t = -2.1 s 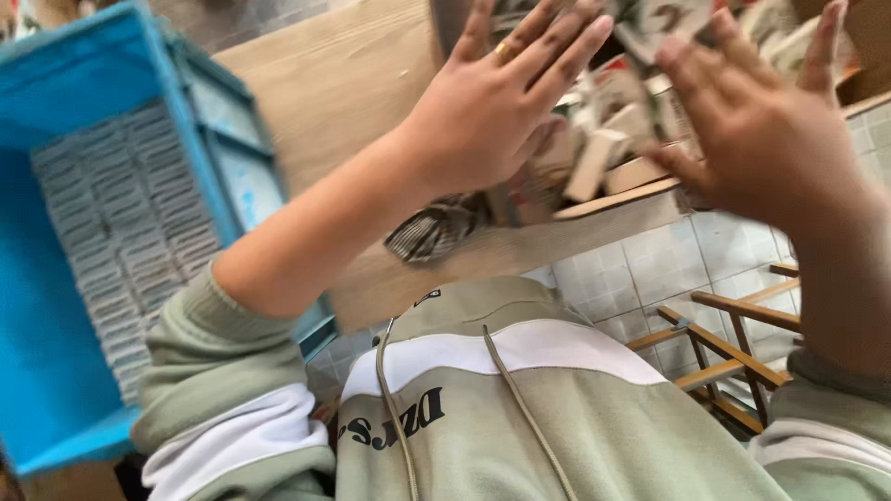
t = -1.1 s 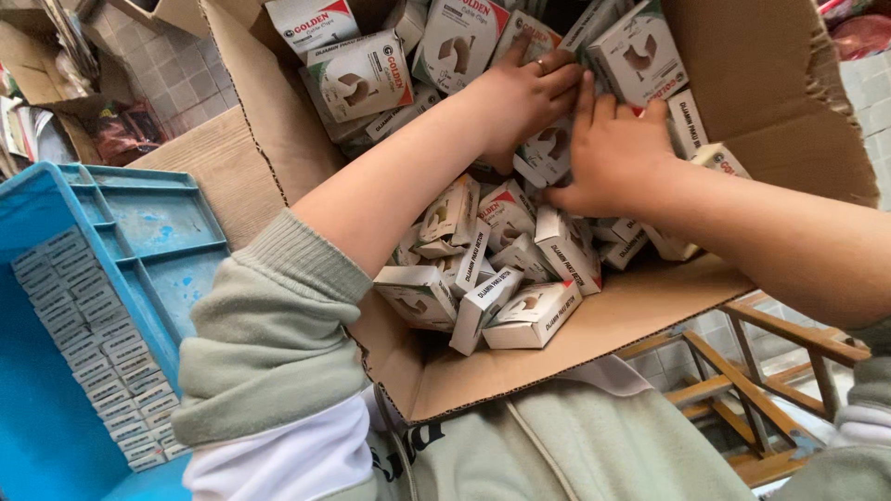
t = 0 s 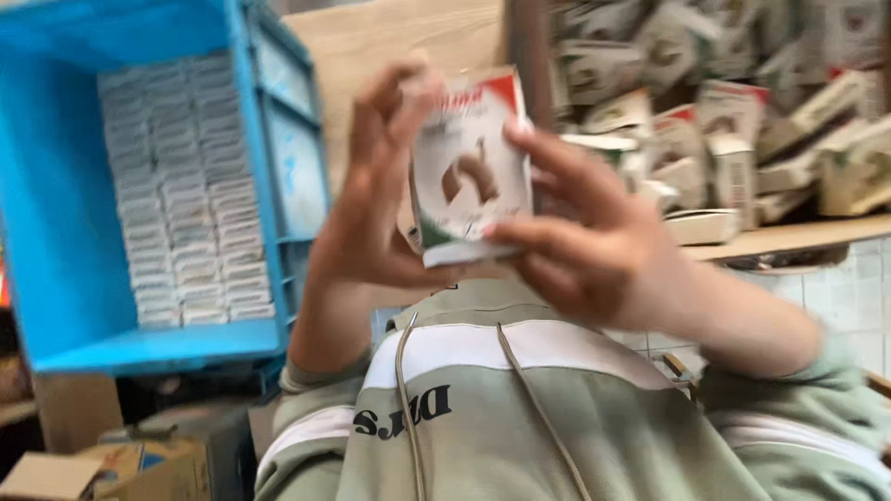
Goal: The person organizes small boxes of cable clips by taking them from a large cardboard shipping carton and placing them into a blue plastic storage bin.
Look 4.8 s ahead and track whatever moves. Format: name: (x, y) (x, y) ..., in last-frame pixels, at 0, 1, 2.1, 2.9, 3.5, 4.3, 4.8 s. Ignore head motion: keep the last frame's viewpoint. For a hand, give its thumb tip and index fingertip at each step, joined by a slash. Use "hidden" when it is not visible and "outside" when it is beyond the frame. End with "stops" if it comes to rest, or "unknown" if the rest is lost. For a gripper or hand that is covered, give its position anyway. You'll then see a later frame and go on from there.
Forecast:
small white cable clip box: (468, 167) (393, 245) (387, 231) stops
left hand: (489, 270)/(438, 93) (412, 259)/(402, 229) (404, 251)/(387, 226) (410, 249)/(395, 230) (401, 248)/(392, 229) (393, 243)/(386, 238) (383, 238)/(372, 224)
right hand: (503, 267)/(495, 240) (405, 255)/(398, 244) (395, 238)/(406, 236) (395, 235)/(399, 232) stops

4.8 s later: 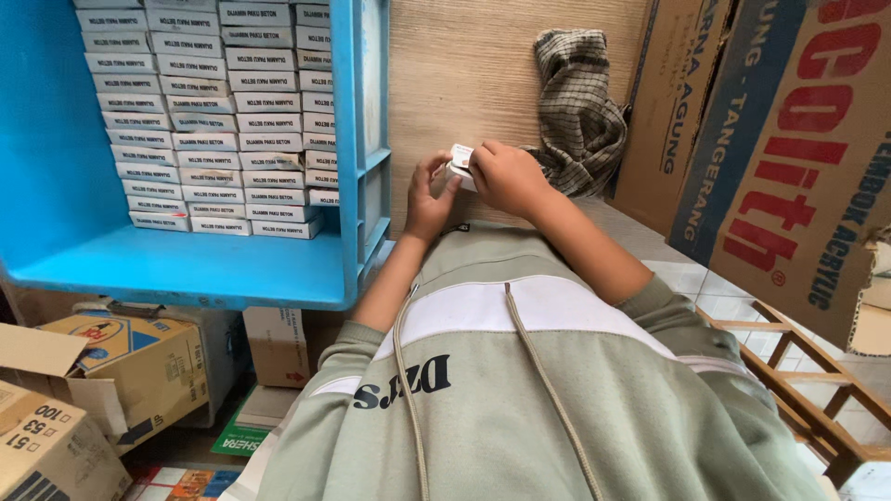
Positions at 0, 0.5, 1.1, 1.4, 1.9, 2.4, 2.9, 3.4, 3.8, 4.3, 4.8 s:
small white cable clip box: (462, 166) (462, 166) (472, 161) (477, 159) (475, 163) (488, 159) (483, 164) (479, 165) (475, 164) (477, 157) (478, 157)
checkered cloth: (578, 114) (578, 114) (578, 114) (578, 114) (578, 114) (580, 115) (570, 116) (569, 110) (567, 108) (561, 105) (557, 107)
left hand: (465, 171)/(456, 151) (465, 168)/(459, 163) (487, 178)/(481, 178) (492, 165)/(483, 159) (490, 209)/(475, 138) (476, 199)/(500, 112) (484, 206)/(494, 128) (487, 204)/(490, 117) (484, 202)/(477, 114) (475, 193)/(475, 112) (473, 196)/(475, 116)
right hand: (470, 173)/(474, 168) (467, 176)/(474, 171) (480, 177)/(482, 169) (472, 191)/(468, 157) (479, 152)/(477, 127) (524, 176)/(516, 163) (462, 193)/(473, 134) (459, 199)/(465, 138) (454, 196)/(449, 139) (457, 219)/(441, 177) (468, 228)/(450, 193)

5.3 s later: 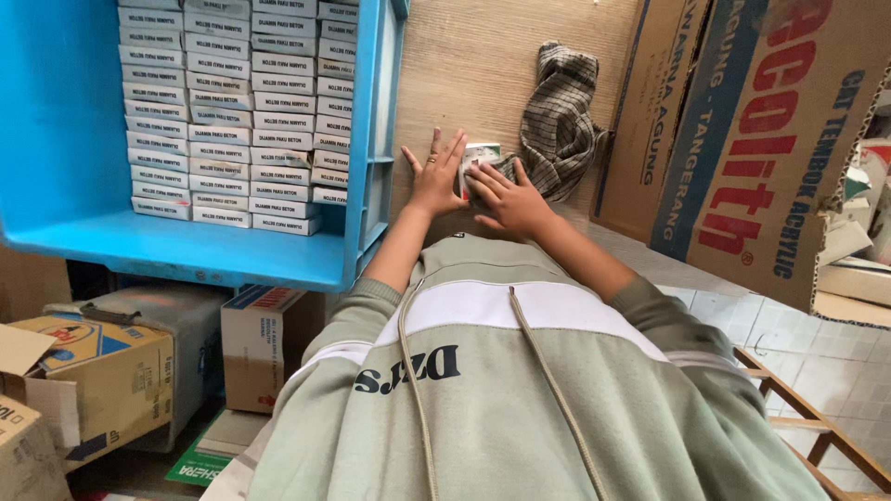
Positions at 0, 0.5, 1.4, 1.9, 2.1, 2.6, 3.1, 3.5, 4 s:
left hand: (476, 210)/(477, 129) (470, 206)/(476, 131) (486, 196)/(499, 122) (493, 195)/(499, 119) (489, 192)/(496, 117) (498, 197)/(497, 114) (497, 197)/(499, 114) (493, 198)/(498, 111) (469, 215)/(480, 129)
right hand: (460, 223)/(454, 175) (473, 217)/(455, 183) (474, 206)/(462, 169) (471, 210)/(471, 167) (461, 187)/(467, 138) (465, 209)/(465, 157) (471, 207)/(468, 161) (478, 201)/(465, 177) (530, 179)/(525, 147)

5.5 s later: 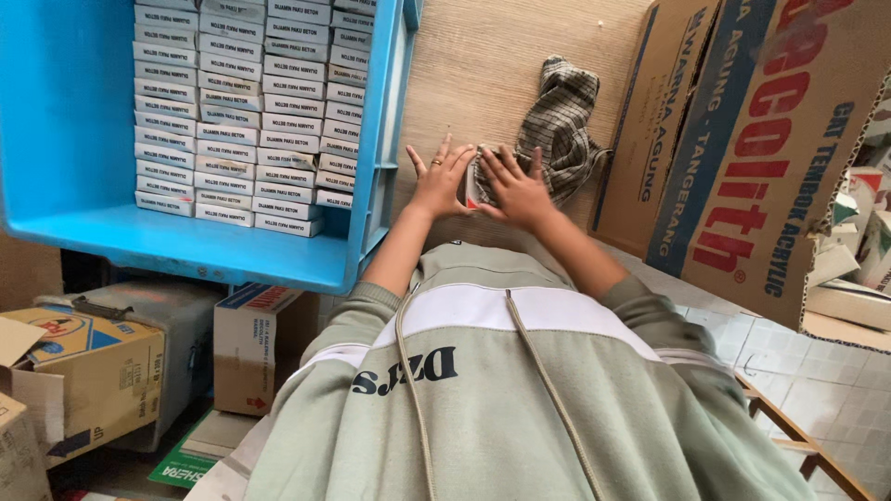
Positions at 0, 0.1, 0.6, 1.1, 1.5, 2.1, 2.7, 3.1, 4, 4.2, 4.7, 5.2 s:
left hand: (477, 219)/(485, 148) (477, 217)/(485, 147) (477, 217)/(481, 147) (489, 215)/(493, 136) (493, 212)/(502, 138) (499, 219)/(504, 138) (500, 212)/(508, 139) (499, 215)/(510, 143) (472, 222)/(471, 149) (464, 218)/(470, 148) stops
right hand: (462, 211)/(464, 153) (455, 228)/(453, 175) (477, 219)/(451, 189) (523, 206)/(513, 166) (474, 193)/(465, 155) (470, 205)/(468, 159) (473, 226)/(463, 189) (489, 218)/(464, 196) (449, 216)/(460, 155) (454, 236)/(461, 184) (453, 232)/(456, 181) (453, 229)/(449, 175)

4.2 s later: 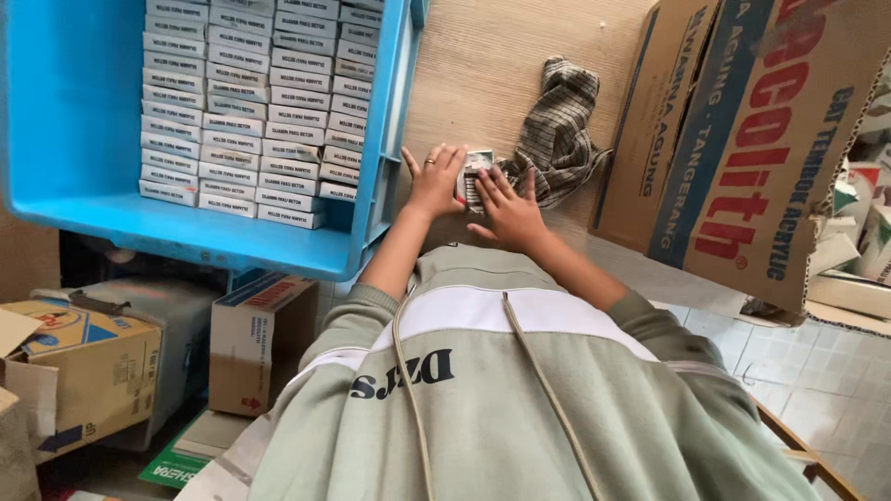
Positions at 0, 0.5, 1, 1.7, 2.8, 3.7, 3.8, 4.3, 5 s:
small white cable clip box: (475, 177) (474, 178) (476, 181) (475, 179) (513, 171) (285, 197) (304, 200) (340, 195) (353, 195)
checkered cloth: (555, 136) (557, 135) (553, 136) (550, 142) (554, 161) stops
left hand: (468, 213)/(475, 143) (466, 215)/(474, 144) (467, 218)/(476, 148) (460, 211)/(473, 145) (516, 225)/(476, 156) (268, 214)/(264, 189) (290, 214)/(285, 197) (315, 221)/(314, 211) (333, 180)/(337, 175)
right hand: (457, 230)/(466, 178) (456, 226)/(461, 175) (456, 223)/(453, 169) (463, 240)/(444, 193) (525, 202)/(540, 166) (291, 229)/(324, 212) (317, 223)/(343, 215) (348, 224)/(357, 215) (347, 214)/(363, 215)

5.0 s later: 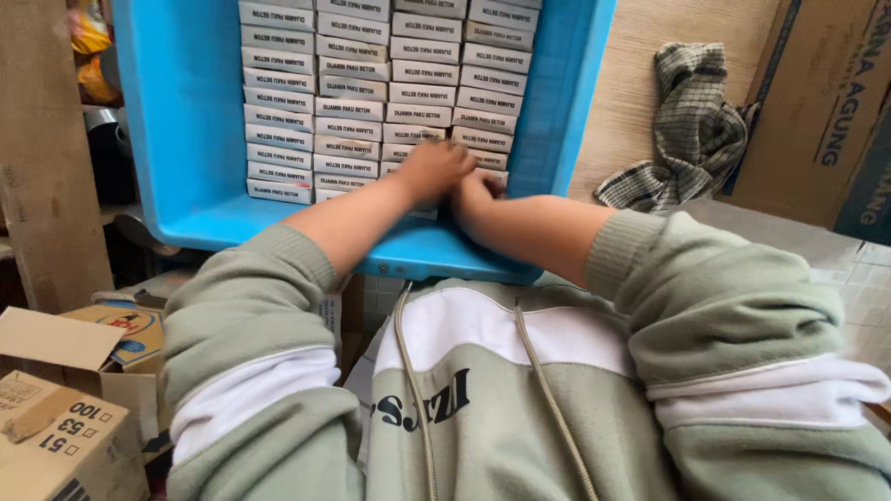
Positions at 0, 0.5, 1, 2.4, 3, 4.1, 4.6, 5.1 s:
left hand: (473, 167)/(477, 160) (496, 173)/(529, 126) (497, 187)/(523, 137) (610, 76)/outside outside outside outside (835, 283)/outside
right hand: (475, 200)/(491, 200) (479, 199)/(486, 194) (498, 203)/(505, 193) (885, 251)/(873, 198) outside outside outside outside

